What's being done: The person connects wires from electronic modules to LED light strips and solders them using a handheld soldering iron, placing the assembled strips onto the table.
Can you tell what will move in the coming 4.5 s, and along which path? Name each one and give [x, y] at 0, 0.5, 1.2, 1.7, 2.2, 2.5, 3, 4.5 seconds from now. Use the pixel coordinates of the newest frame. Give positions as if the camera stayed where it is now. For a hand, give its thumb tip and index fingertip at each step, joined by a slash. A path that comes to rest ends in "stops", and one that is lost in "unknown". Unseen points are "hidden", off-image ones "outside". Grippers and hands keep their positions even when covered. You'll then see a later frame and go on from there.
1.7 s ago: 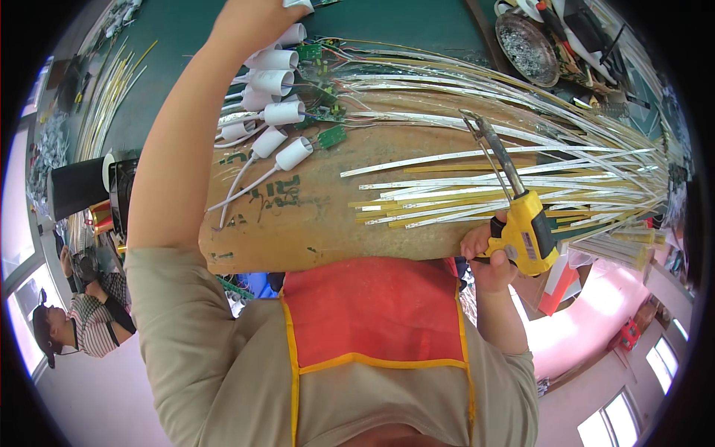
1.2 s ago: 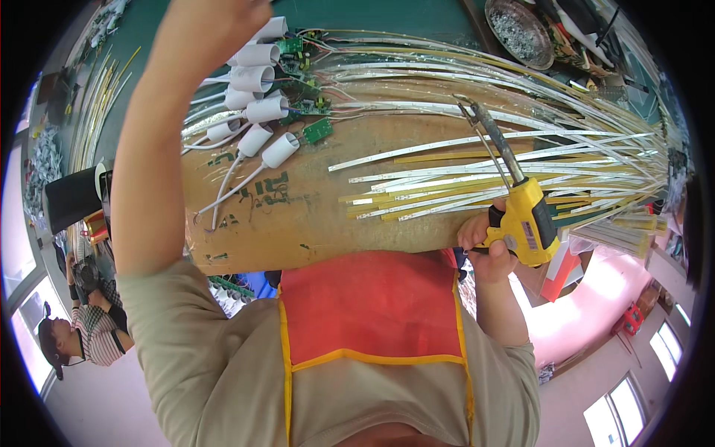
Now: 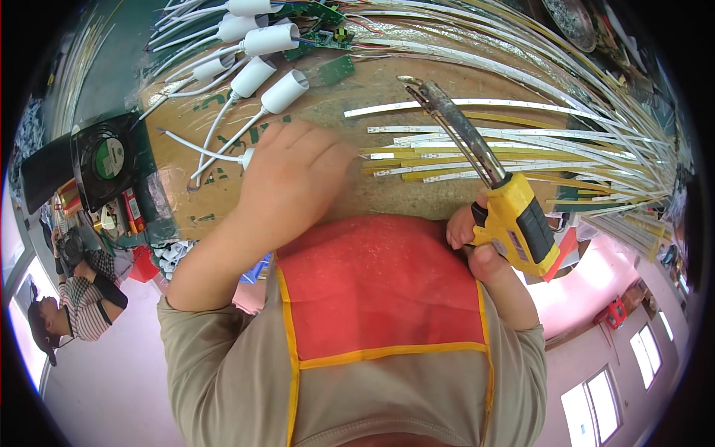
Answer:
yellow soldering gun: [512, 212] [474, 213] [467, 204] [470, 202] stops
white capped circuit module with wires: [250, 160] [244, 157] [234, 154] stops
left hand: [337, 163]/[349, 150] [322, 132]/[334, 119] [322, 132]/[334, 120] [325, 127]/[336, 117] [326, 126]/[337, 117] [326, 125]/[337, 117] [325, 126]/[336, 118] [331, 126]/[334, 121]
right hand: [479, 265]/[472, 186] [442, 255]/[450, 250] [439, 247]/[448, 239] [440, 250]/[444, 211] [440, 243]/[446, 241] [442, 244]/[448, 241] [442, 247]/[447, 241] [444, 245]/[447, 234]

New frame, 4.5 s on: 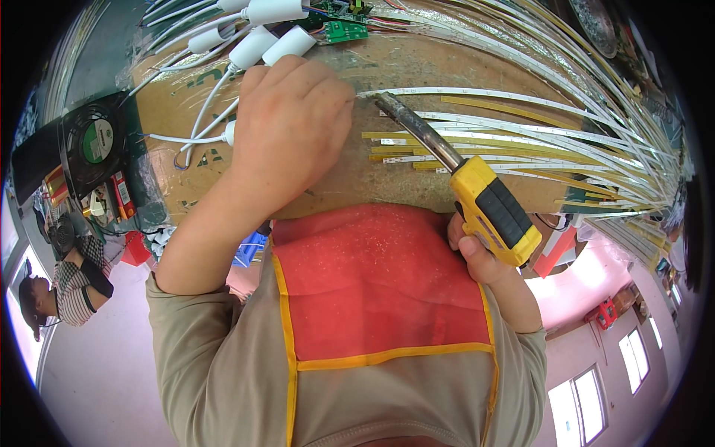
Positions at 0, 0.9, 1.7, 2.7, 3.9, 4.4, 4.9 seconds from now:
yellow soldering gun: [484, 196] [483, 194] [485, 193] [549, 201] [550, 203] [579, 203] [580, 204]
white capped circuit module with wires: [232, 133] [232, 132] [231, 133] [229, 133] [253, 130] [296, 2] [283, 12]
white LED strip with yellow backing: [494, 93] [494, 93] [494, 93] [494, 93] [501, 97] [525, 17] [533, 39]
left hand: [340, 103]/[343, 98] [336, 103]/[342, 98] [336, 103]/[341, 99] [334, 103]/[339, 100] [303, 126]/[318, 92] [252, 28]/outside [471, 108]/[465, 98]
right hand: [452, 238]/[455, 227] [452, 241]/[454, 214] [452, 244]/[455, 196] [509, 241]/[512, 163] [511, 241]/[514, 165] [541, 234]/[546, 161] [540, 232]/[547, 160]

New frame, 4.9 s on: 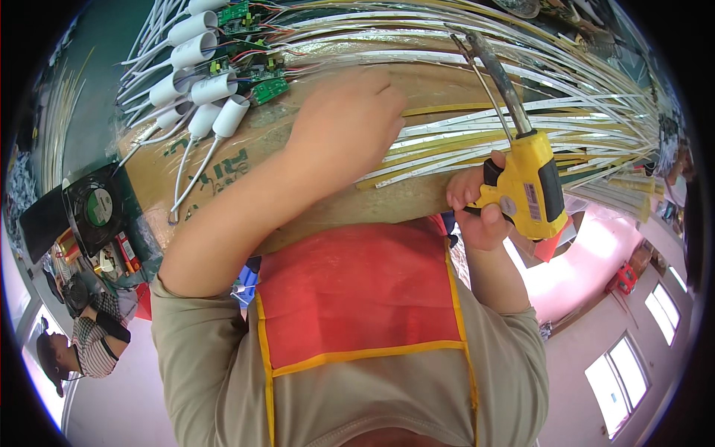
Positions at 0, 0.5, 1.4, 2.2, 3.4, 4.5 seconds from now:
yellow soldering gun: [531, 177] [532, 181] [520, 173] [526, 173] [442, 214] [447, 208]
white LED strip with yellow backing: [475, 106] [469, 112] [445, 108] stops
left hand: [395, 120]/[389, 112] [347, 130]/[344, 127] outside unknown
right hand: [492, 216]/[488, 145] [495, 217]/[488, 146] [486, 212]/[485, 145] [489, 208]/[484, 141] [415, 261]/[427, 247] [419, 255]/[424, 248]

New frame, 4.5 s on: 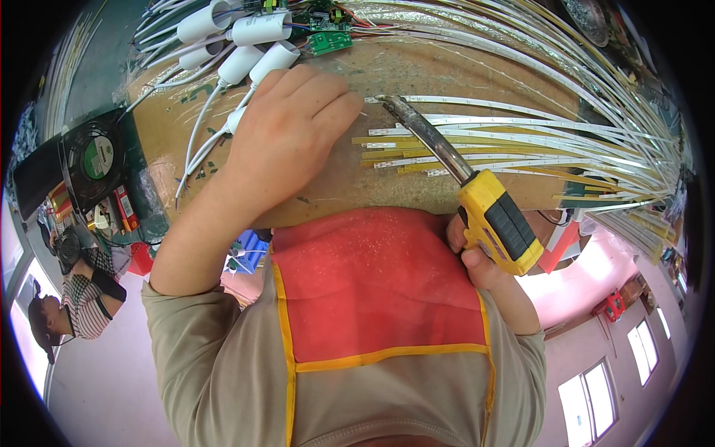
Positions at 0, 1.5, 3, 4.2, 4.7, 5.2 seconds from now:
yellow soldering gun: [488, 209] [482, 202] [484, 202] [532, 201] [530, 201] [537, 201]
white capped circuit module with wires: [237, 121] [235, 124] [237, 124] [240, 124] [255, 119] [237, 60]
white LED strip with yellow backing: [492, 104] [492, 104] [492, 104] [492, 104] [492, 104] [480, 66]
left hand: [331, 118]/[356, 101] [335, 114]/[355, 102] [337, 113]/[355, 101] [340, 117]/[356, 103] [333, 155]/[352, 141] [318, 88]/[327, 70]
right hand: [454, 252]/[456, 245] [450, 248]/[456, 239] [452, 244]/[455, 235] [491, 241]/[493, 168] [494, 242]/[496, 170] [504, 235]/[496, 201]

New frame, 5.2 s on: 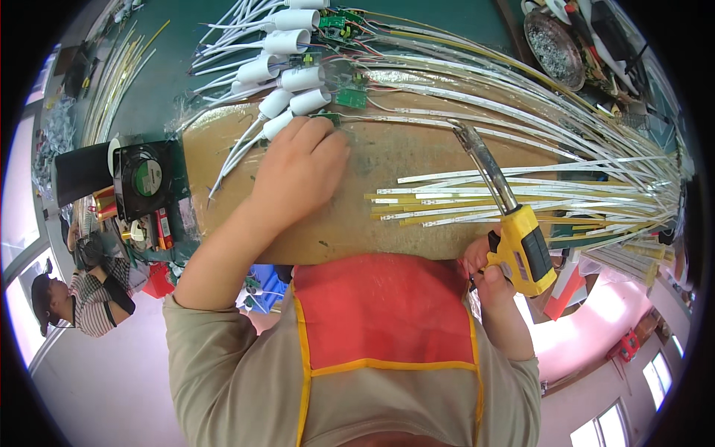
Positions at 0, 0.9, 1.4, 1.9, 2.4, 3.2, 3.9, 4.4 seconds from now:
yellow soldering gun: [518, 242] [522, 232] [521, 235] [524, 235] [506, 253] [487, 276] stops
white capped circuit module with wires: hidden hidden [292, 174] [275, 175] [278, 178] [299, 192] stops
left hand: [340, 153]/[347, 139] outside [285, 189]/[296, 159] [344, 179]/[358, 164] [348, 184]/[363, 167] [374, 200]/[388, 181] stops
right hand: [488, 272]/[484, 246] [489, 267]/[494, 210] [485, 268]/[489, 210] [487, 268]/[491, 210] [468, 286]/[476, 230] [455, 300]/[463, 300] stops

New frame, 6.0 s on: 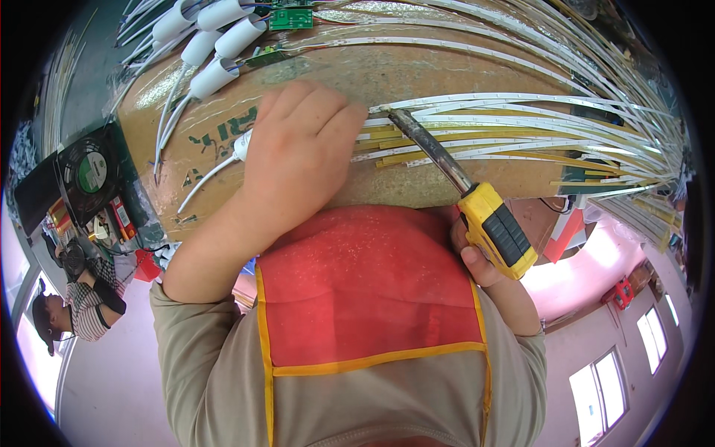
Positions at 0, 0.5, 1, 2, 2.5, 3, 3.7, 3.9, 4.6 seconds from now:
yellow soldering gun: [488, 218] [489, 219] [485, 220] [488, 220] [488, 221] [487, 220] [486, 221] [501, 224] [557, 191]
right hand: [453, 248]/[458, 248] [453, 248]/[458, 246] [450, 252]/[457, 247] [452, 252]/[460, 250] [451, 250]/[457, 247] [450, 250]/[457, 246] [450, 255]/[456, 247] [462, 251]/[465, 244] [518, 225]/[515, 154]

